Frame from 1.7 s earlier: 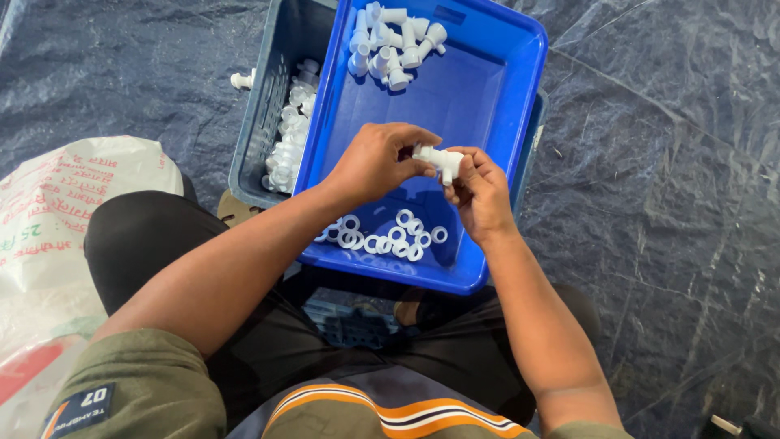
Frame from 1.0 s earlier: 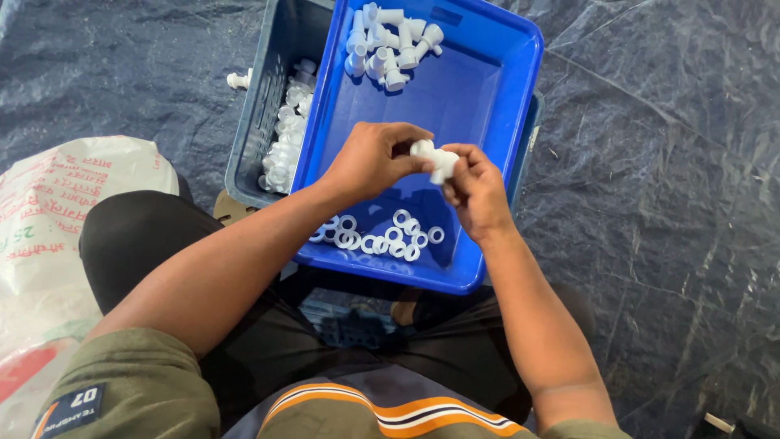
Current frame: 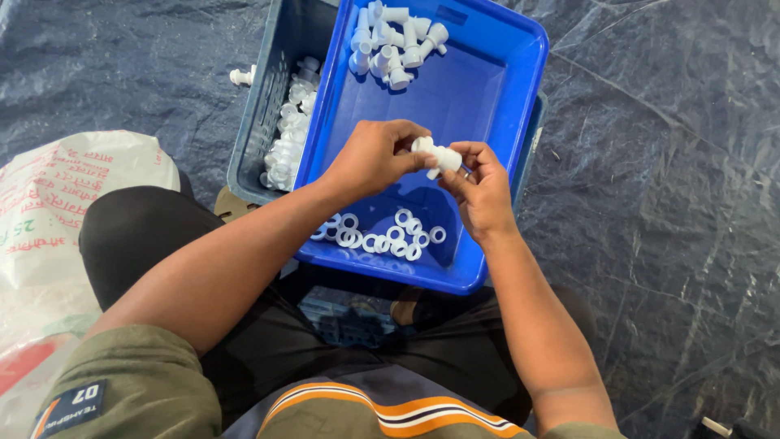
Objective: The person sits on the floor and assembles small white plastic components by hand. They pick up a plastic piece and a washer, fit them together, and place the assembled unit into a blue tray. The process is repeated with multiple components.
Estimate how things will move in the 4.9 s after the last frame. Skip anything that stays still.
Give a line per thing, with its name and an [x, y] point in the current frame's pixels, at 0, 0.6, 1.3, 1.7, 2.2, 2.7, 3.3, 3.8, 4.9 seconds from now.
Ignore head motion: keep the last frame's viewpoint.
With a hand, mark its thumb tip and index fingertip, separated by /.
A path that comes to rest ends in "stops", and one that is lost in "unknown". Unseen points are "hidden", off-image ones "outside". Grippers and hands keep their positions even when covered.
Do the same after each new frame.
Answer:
white plastic tap body: [360, 60] [360, 60] [360, 60] [388, 98] [421, 142] [450, 181] [414, 231] [411, 229] [421, 184]
white plastic ring washer: [403, 217] [403, 217] [403, 217] [403, 217] [403, 217] [403, 217] [397, 230] [394, 223] [401, 179]
left hand: [430, 164]/[424, 136] [426, 172]/[435, 138] [303, 103]/[291, 91] [356, 109]/[366, 75] [354, 103]/[356, 104] [413, 192]/[408, 175] [380, 218]/[392, 212] [387, 227]/[390, 207] [393, 192]/[398, 164]
right hand: [451, 166]/[452, 150] [467, 151]/[439, 157] [422, 177]/[423, 165] [416, 206]/[425, 188] [418, 210]/[427, 189] [443, 193]/[447, 170] [421, 234]/[411, 217] [407, 239]/[408, 218] [429, 205]/[438, 179]

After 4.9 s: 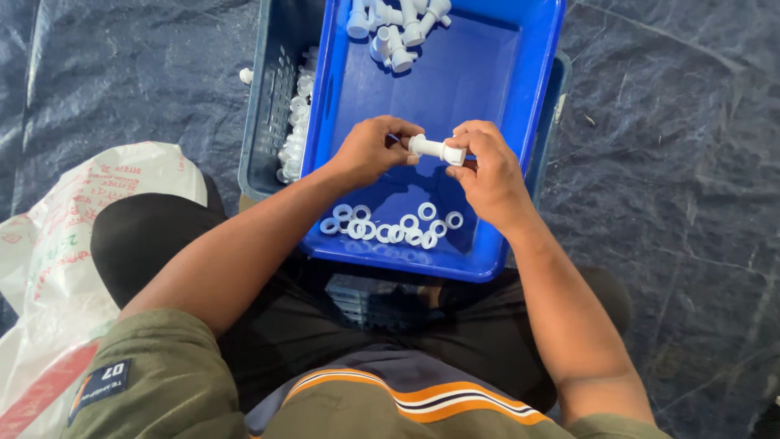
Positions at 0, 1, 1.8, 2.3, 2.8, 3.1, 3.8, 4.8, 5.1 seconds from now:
white plastic ring washer: [416, 145] [424, 142] [436, 148] [431, 143] [436, 150] [437, 152] [425, 142] [421, 144] [427, 146]
left hand: [414, 162]/[418, 134] [415, 153]/[423, 134] [426, 166]/[426, 138] [419, 162]/[425, 134] [421, 166]/[428, 139] [427, 164]/[427, 145] [414, 134]/[415, 147] [411, 147]/[414, 140] [414, 158]/[418, 139]
right hand: [448, 170]/[452, 142] [454, 164]/[460, 140] [474, 140]/[461, 142] [468, 151]/[460, 141] [478, 138]/[457, 160] [482, 134]/[464, 144] [459, 162]/[463, 131] [454, 165]/[461, 133] [461, 149]/[459, 151]

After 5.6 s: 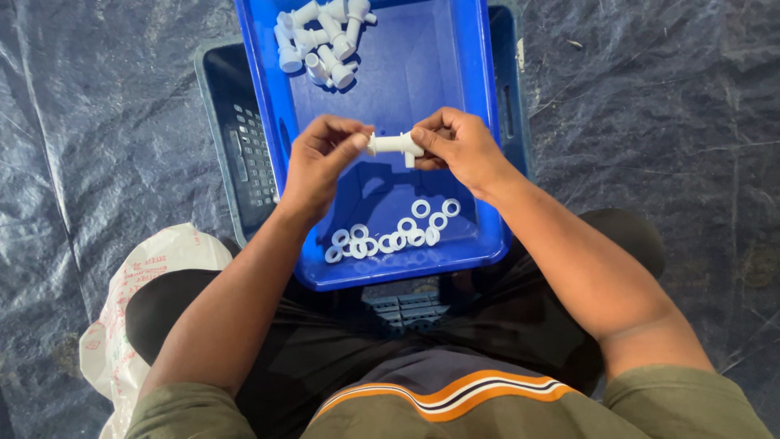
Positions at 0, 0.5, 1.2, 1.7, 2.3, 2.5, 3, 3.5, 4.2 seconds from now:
white plastic ring washer: [370, 144] [373, 145] [372, 145] [374, 145] [373, 151] [373, 146] [376, 148] [376, 152] [381, 163]
left hand: [362, 141]/[357, 130] [357, 158]/[357, 144] [360, 134]/[364, 139] [364, 137]/[367, 142] [371, 148]/[368, 145] [374, 157]/[362, 134] [372, 144]/[370, 145] [375, 146]/[373, 150] [389, 175]/[383, 152]
right hand: [418, 131]/[416, 134] [417, 132]/[415, 132] [414, 136]/[413, 132] [412, 139]/[412, 130] [413, 138]/[411, 132] [413, 139]/[412, 132] [413, 147]/[415, 131] [413, 148]/[413, 136] [417, 142]/[410, 141]

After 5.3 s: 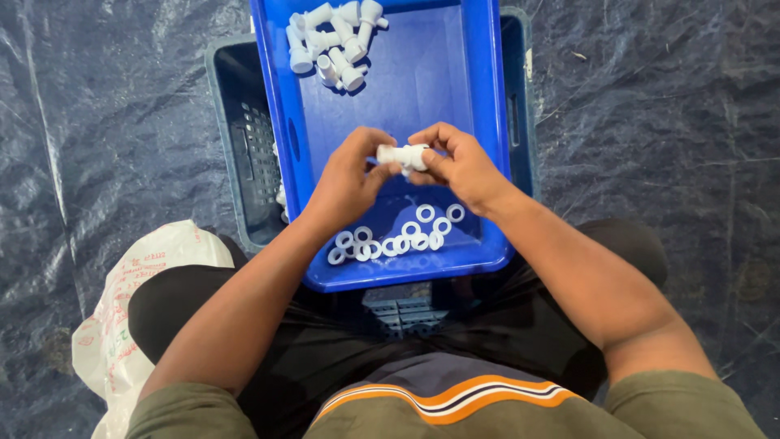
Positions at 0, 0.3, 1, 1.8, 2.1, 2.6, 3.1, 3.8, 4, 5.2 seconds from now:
white plastic tap body: [403, 156] [401, 161] [402, 155] [407, 159] [398, 147] [276, 189] hidden hidden hidden hidden
white plastic tap body: [327, 71] [327, 71] [327, 71] [327, 71] [327, 71] [327, 71] [341, 77] [491, 116] [491, 119] [418, 144]
white plastic ring washer: [425, 213] [425, 213] [425, 213] [425, 213] [425, 213] [425, 213] [425, 213] [425, 213] [428, 202] [387, 143]
left hand: [393, 160]/[385, 141] [387, 160]/[384, 146] [389, 163]/[386, 139] [403, 178]/[398, 146] [393, 156]/[384, 128] [282, 190]/[257, 170] [334, 101]/[337, 60] [430, 187]/[421, 170] [429, 212]/[431, 194] [379, 140]/[389, 135]
right hand: [422, 152]/[412, 145] [417, 155]/[410, 150] [421, 152]/[414, 144] [427, 139]/[411, 143] [417, 153]/[408, 129] [424, 184]/[424, 163] [424, 190]/[421, 165] [459, 128]/[475, 92] [463, 128]/[481, 92] [434, 154]/[428, 129]

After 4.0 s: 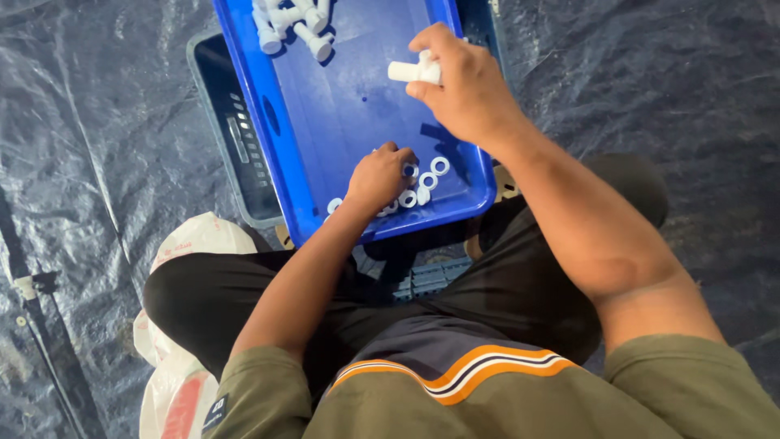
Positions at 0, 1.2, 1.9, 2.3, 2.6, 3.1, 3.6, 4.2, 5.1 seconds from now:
white plastic tap body: [416, 71] [342, 112] [347, 108] [345, 114] [342, 120] [345, 118] [349, 110] [353, 116] [352, 118]
white plastic ring washer: [409, 171] [339, 116] [341, 115] [339, 121] [338, 130] [336, 124] [336, 114] [341, 122] [343, 126]
left hand: [412, 181]/[413, 163] [329, 115]/[342, 108] [329, 105]/[345, 112] [327, 103]/[344, 122] [328, 109]/[338, 134] [327, 116]/[329, 119] [323, 106]/[339, 108] [349, 133]/[343, 114] [351, 144]/[347, 112]
right hand: [410, 87]/[418, 44] [379, 119]/[361, 94] [381, 120]/[364, 91] [377, 120]/[367, 111] [376, 120]/[363, 127] [372, 129]/[371, 105] [380, 121]/[379, 100] [383, 122]/[381, 104] [384, 106]/[375, 105]

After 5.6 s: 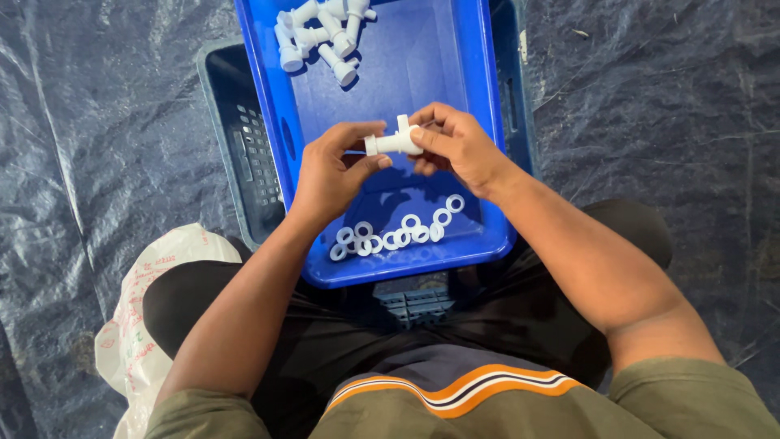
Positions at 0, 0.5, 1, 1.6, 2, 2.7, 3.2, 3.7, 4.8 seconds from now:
white plastic ring washer: [372, 145] [373, 145] [377, 141] [378, 150] [377, 147] [386, 148] [379, 145] [385, 154] hidden
left hand: [384, 161]/[379, 130] [385, 148]/[385, 129] [388, 153]/[379, 127] [393, 156]/[386, 136] [394, 153]/[385, 128] [399, 168]/[390, 126] [389, 158]/[387, 128] [397, 170]/[395, 135] [355, 109]/[358, 80]
right hand: [418, 135]/[410, 130] [411, 150]/[406, 127] [415, 147]/[408, 128] [414, 146]/[410, 132] [416, 149]/[411, 134] [427, 125]/[415, 138] [419, 138]/[411, 131] [421, 124]/[404, 146] [421, 161]/[428, 138]

